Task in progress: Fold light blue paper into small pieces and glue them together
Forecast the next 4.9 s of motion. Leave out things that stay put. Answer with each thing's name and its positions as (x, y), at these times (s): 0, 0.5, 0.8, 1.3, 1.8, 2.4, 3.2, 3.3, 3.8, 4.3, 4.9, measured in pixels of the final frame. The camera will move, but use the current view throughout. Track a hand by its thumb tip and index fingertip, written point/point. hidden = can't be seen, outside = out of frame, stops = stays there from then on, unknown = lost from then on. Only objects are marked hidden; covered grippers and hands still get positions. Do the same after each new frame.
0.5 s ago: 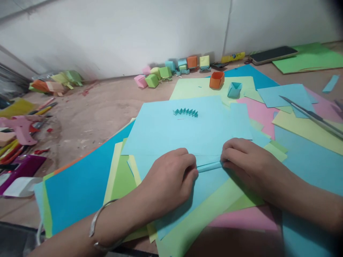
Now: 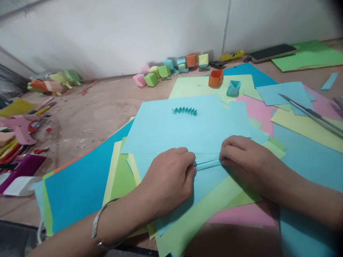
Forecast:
light blue paper strip: (207, 165) (205, 165) (206, 165) (212, 163) (205, 165) (207, 164) (212, 165) (212, 165) (212, 165) (216, 170) (210, 164)
left hand: (191, 167)/(185, 176) (189, 169)/(180, 176) (178, 166)/(165, 172) (203, 179)/(208, 167) (192, 191)/(191, 169) (191, 192)/(190, 169) (196, 159)/(191, 164) (197, 161)/(194, 166) (200, 162)/(198, 166) (198, 174)/(199, 182) (194, 161)/(194, 170)
right hand: (228, 156)/(228, 167) (228, 156)/(228, 167) (228, 156)/(227, 167) (228, 156)/(229, 168) (231, 156)/(230, 168) (243, 178)/(246, 195) (254, 180)/(250, 193) (255, 168)/(245, 177) (230, 154)/(228, 164) (239, 168)/(242, 184) (225, 158)/(226, 167)

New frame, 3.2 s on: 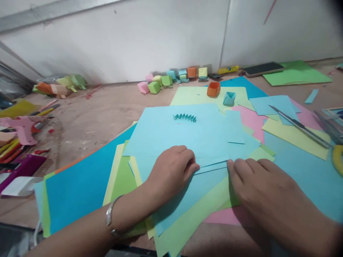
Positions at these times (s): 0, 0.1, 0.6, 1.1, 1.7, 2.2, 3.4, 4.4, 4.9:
light blue paper strip: (209, 168) (209, 169) (209, 168) (213, 173) (207, 167) (200, 161) (198, 164) (205, 155) (205, 154)
left hand: (194, 163)/(190, 167) (195, 164)/(193, 169) (198, 165)/(196, 170) (196, 176)/(196, 184) (193, 164)/(192, 173) (192, 156)/(191, 161) (197, 153)/(198, 154) (200, 160)/(203, 155) (199, 153)/(199, 153)
right hand: (247, 182)/(243, 195) (247, 171)/(239, 179) (225, 158)/(224, 168) (233, 171)/(236, 186) (220, 162)/(222, 170) (205, 158)/(211, 167) (207, 175)/(197, 178) (208, 156)/(211, 165) (206, 160)/(206, 157)

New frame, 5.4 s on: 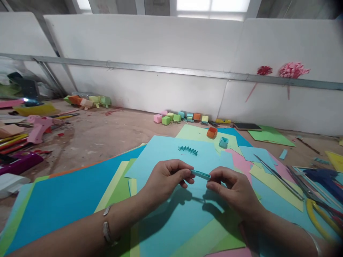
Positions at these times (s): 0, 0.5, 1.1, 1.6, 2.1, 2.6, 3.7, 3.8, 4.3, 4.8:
light blue paper strip: (200, 174) (202, 176) (200, 180) (199, 184) (187, 159) (189, 161) (192, 163) (192, 163) (195, 170) (198, 175)
long metal tweezers: (277, 176) (277, 176) (277, 176) (277, 176) (269, 159) (260, 143) (214, 171) (214, 171) (211, 173) (214, 175)
left hand: (194, 172)/(195, 173) (194, 173)/(196, 175) (186, 177)/(189, 182) (192, 182)/(190, 188) (192, 165)/(184, 168) (191, 166)/(184, 170) (196, 171)/(185, 176) (196, 171)/(186, 176) (199, 177)/(191, 183) (199, 183)/(193, 189)

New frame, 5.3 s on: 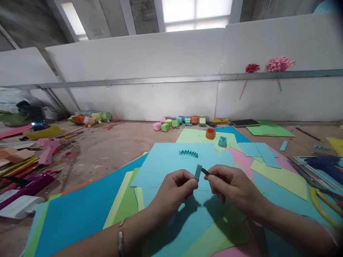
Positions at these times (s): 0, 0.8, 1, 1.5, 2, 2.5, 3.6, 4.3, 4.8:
light blue paper strip: (197, 174) (203, 180) (203, 180) (201, 178) (203, 181) (205, 180) (199, 176) (204, 186) (202, 191)
long metal tweezers: (211, 175) (222, 180) (219, 178) (218, 178) (218, 178) (216, 176) (266, 165) stops
left hand: (200, 182)/(195, 188) (199, 185)/(196, 191) (199, 184)/(197, 190) (194, 180)/(193, 185) (197, 182)/(197, 188) (200, 184)/(197, 191) (190, 178)/(194, 183) (194, 188)/(197, 194) (193, 192)/(197, 197)
right hand: (206, 177)/(209, 187) (210, 180)/(204, 177) (212, 180)/(206, 181) (211, 183)/(199, 175) (213, 183)/(203, 178) (213, 180)/(205, 177) unknown

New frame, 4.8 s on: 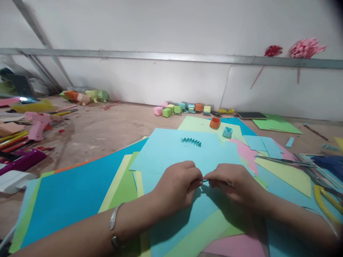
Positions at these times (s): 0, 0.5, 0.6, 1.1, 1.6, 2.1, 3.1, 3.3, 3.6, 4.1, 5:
light blue paper strip: (205, 180) (206, 171) (205, 171) (203, 173) (207, 176) (206, 176) (207, 177) (206, 175) stops
left hand: (196, 180)/(200, 186) (197, 172)/(198, 176) (197, 171)/(199, 175) (200, 178)/(202, 177) (199, 178)/(202, 181) (199, 179)/(202, 182) (203, 182)/(208, 180) (201, 179)/(207, 179) (201, 179)/(207, 178) (201, 177)/(208, 178) (201, 176)/(206, 177)
right hand: (212, 178)/(205, 184) (211, 171)/(214, 178) (211, 170)/(213, 175) (211, 170)/(210, 176) (215, 173)/(212, 180) (214, 174)/(211, 181) (214, 173)/(214, 182) (213, 173)/(212, 180) (212, 173)/(211, 180) (212, 172)/(212, 179) (212, 176)/(212, 188)

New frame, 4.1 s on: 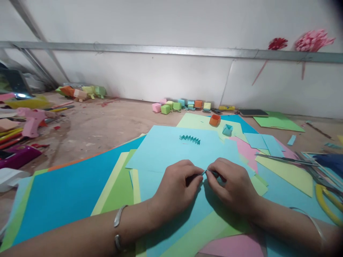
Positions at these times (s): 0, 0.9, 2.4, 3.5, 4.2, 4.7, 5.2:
left hand: (199, 176)/(206, 177) (199, 175)/(204, 176) (199, 174)/(205, 174) (197, 175)/(204, 174) (202, 177)/(209, 177) (202, 176)/(211, 175) (204, 185)/(218, 173)
right hand: (210, 171)/(210, 178) (210, 175)/(210, 187) (209, 171)/(205, 172) (210, 172)/(208, 177) (212, 172)/(211, 179) (212, 167)/(211, 174) (213, 168)/(210, 174)

